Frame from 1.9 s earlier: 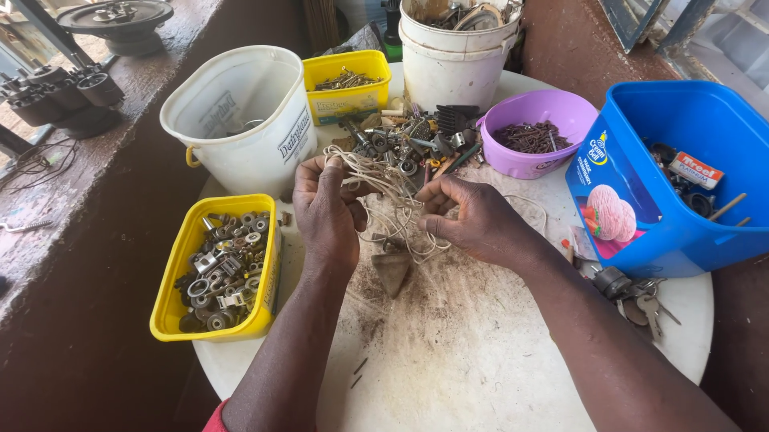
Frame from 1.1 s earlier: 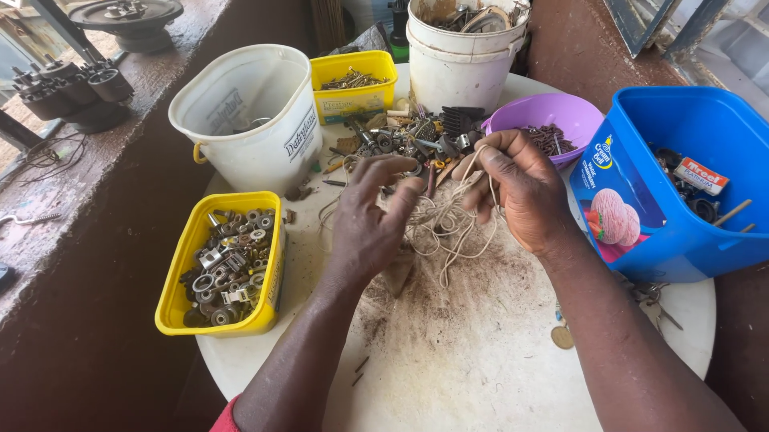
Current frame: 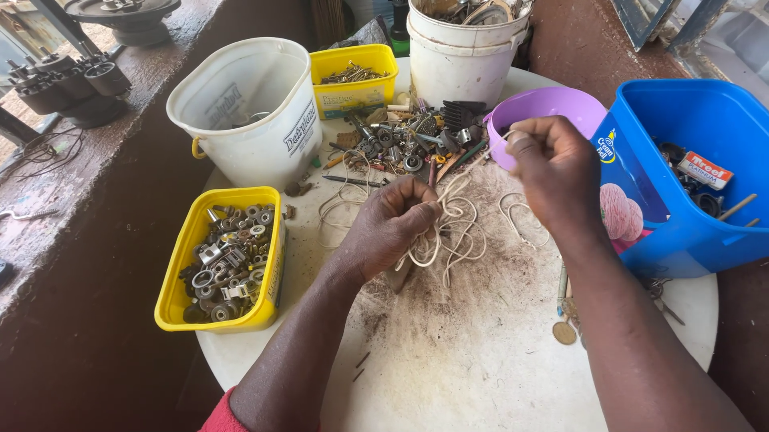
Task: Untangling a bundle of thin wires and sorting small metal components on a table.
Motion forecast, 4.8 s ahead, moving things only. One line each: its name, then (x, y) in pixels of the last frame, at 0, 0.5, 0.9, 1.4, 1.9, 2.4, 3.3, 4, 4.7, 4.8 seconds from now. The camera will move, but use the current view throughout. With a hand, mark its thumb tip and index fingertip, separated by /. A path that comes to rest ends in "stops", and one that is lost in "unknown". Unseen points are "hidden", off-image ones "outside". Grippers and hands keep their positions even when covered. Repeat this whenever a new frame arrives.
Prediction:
long off-white string: (449, 222) (444, 235) (447, 229) (411, 210) (434, 234) (440, 228) (433, 235) (435, 217) (425, 209) (424, 212)
left hand: (440, 210)/(440, 209) (438, 209)/(437, 211) (434, 212)/(436, 218) (360, 176)/(361, 187) (419, 184)/(425, 184) (422, 201)/(424, 209) (421, 192)/(425, 216) (386, 172)/(414, 190) (383, 177)/(385, 176) (387, 179)/(390, 178)
right hand: (515, 138)/(516, 129) (447, 205)/(443, 202) (566, 132)/(548, 120) (724, 128)/(713, 115) (436, 198)/(430, 179) (578, 118)/(576, 110) (433, 204)/(430, 204) (575, 125)/(570, 109) (544, 150)/(532, 137) (522, 162)/(504, 143)

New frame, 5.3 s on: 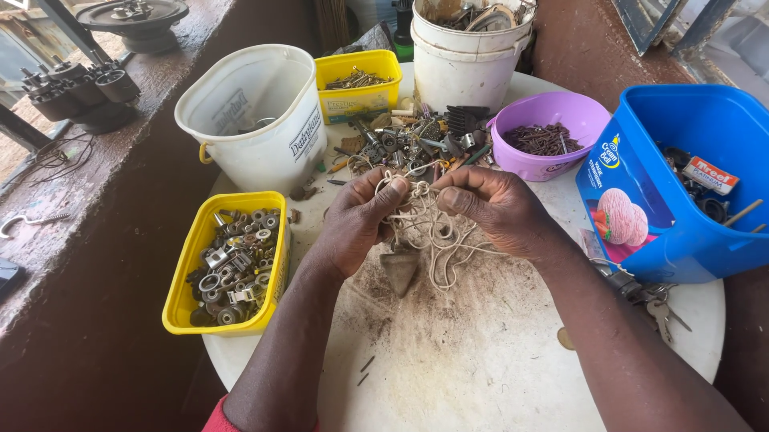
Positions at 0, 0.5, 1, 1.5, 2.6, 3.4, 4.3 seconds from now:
left hand: (403, 181)/(407, 189) (413, 185)/(410, 192) (417, 192)/(417, 189) (415, 186)/(415, 189) (405, 183)/(398, 200) (375, 169)/(364, 190) (378, 178)/(369, 185)
right hand: (445, 192)/(435, 187) (440, 203)/(438, 191) (433, 196)/(437, 187) (424, 194)/(430, 188) (443, 195)/(444, 180) (481, 214)/(480, 198) (732, 97)/(680, 105)

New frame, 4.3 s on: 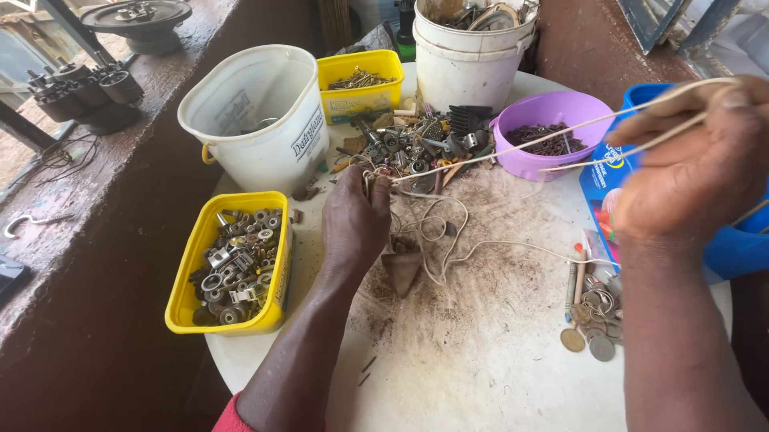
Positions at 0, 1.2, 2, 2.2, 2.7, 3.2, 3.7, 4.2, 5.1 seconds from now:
long off-white string: (439, 216) (438, 219) (443, 220) (440, 220) (434, 209) (427, 210) (437, 219) (432, 205) (401, 207)
left hand: (381, 180)/(372, 186) (382, 178)/(365, 199) (389, 179)/(383, 185) (393, 178)/(390, 195) (388, 170)/(404, 192) (333, 167)/(353, 173) (330, 165)/(350, 169) (321, 162)/(344, 170) (309, 155)/(340, 160)

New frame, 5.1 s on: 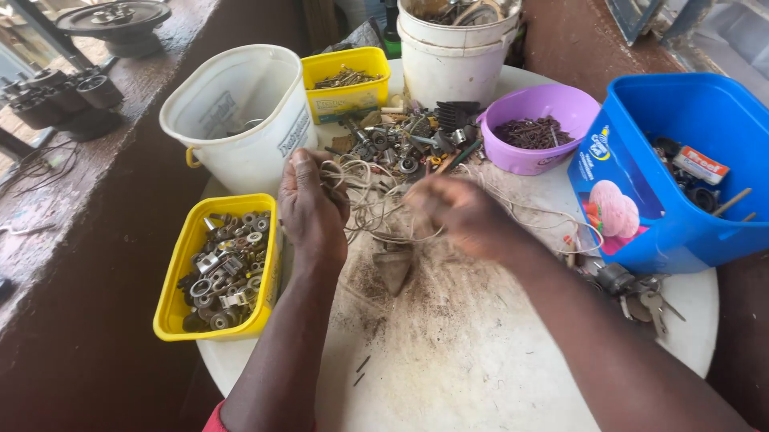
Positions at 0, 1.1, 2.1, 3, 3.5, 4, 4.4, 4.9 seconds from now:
long off-white string: (390, 204) (384, 218) (462, 211) (455, 214) (443, 218) (451, 215) (468, 218) (458, 221)
left hand: (296, 154)/(327, 159) (320, 151)/(331, 171) (376, 190)/(378, 167) (415, 195)/(423, 201) (394, 179)/(404, 189) (366, 165)/(368, 177) (324, 150)/(338, 148) (446, 215)/(437, 149)
right hand: (421, 199)/(413, 200) (394, 232)/(395, 214) (573, 103)/(539, 110) (489, 152)/(495, 128) (464, 186)/(452, 182) (548, 148)/(540, 131) (703, 104)/(709, 88) (495, 190)/(467, 188)

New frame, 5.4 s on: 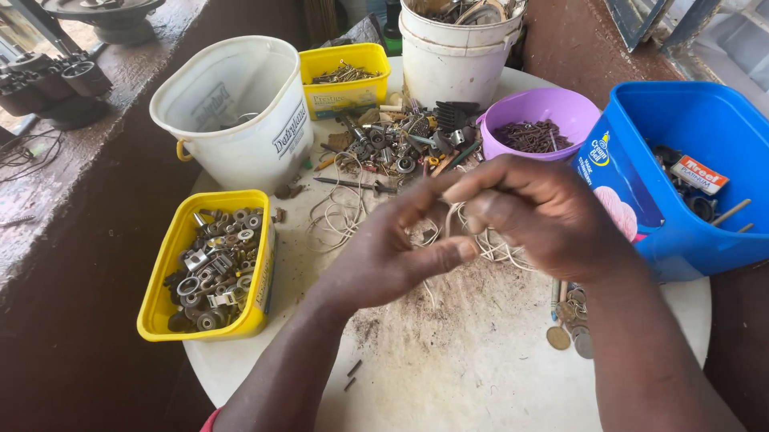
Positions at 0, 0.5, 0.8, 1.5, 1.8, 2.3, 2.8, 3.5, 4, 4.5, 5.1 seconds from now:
long off-white string: (454, 226) (428, 224) (435, 238) (445, 225) (414, 228) (427, 231) (420, 224) (430, 235) (427, 224) (417, 225) (431, 222)
left hand: (462, 239)/(464, 172) (20, 49)/(46, 8) (336, 122)/(367, 125) (232, 39)/(243, 49) (453, 159)/(460, 148) (402, 175)/(411, 183) (327, 124)/(348, 137) (414, 179)/(409, 165) (195, 99)/(244, 146) (380, 148)/(365, 175) (371, 140)/(380, 160)
right hand: (484, 198)/(464, 194) (526, 166)/(509, 172) (506, 177)/(493, 129) (515, 148)/(506, 144) (439, 200)/(423, 185) (483, 163)/(485, 130) (568, 113)/(545, 122) (463, 175)/(467, 115) (551, 124)/(559, 140) (599, 103)/(585, 116) (536, 125)/(509, 131)

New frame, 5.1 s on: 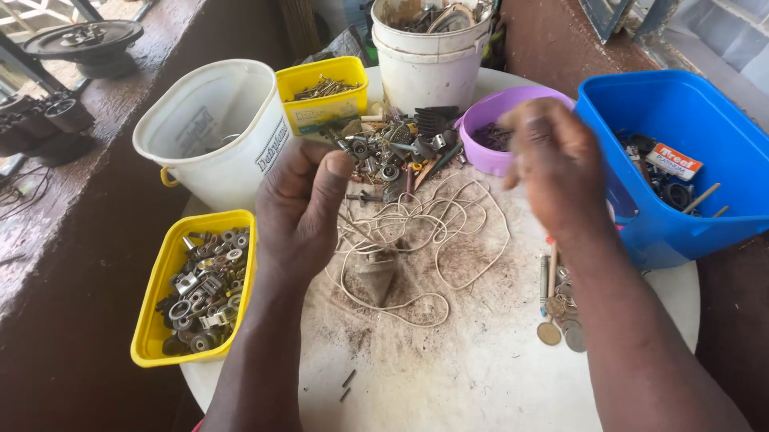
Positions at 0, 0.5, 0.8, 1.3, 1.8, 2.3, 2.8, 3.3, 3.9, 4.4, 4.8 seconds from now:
long off-white string: (408, 230) (396, 227) (396, 237) (422, 229) (414, 236) (442, 237) (459, 223) (419, 227) (416, 237) (436, 235) (432, 236)
left hand: (339, 157)/(350, 175) (318, 148)/(323, 169) (369, 168)/(361, 176) (335, 153)/(332, 163) (378, 178)/(386, 183) (427, 212)/(449, 202) (439, 232)/(455, 231) (374, 174)/(376, 145) (405, 197)/(417, 174) (420, 213)/(440, 200) (425, 226)/(444, 202)
right hand: (504, 127)/(480, 134) (676, 63)/(653, 95) (418, 194)/(419, 150) (527, 111)/(557, 62) (579, 92)/(567, 92) (446, 185)/(440, 184) (513, 110)/(510, 111) (444, 177)/(438, 190) (426, 186)/(424, 190) (439, 164)/(437, 166) (450, 148)/(452, 149)

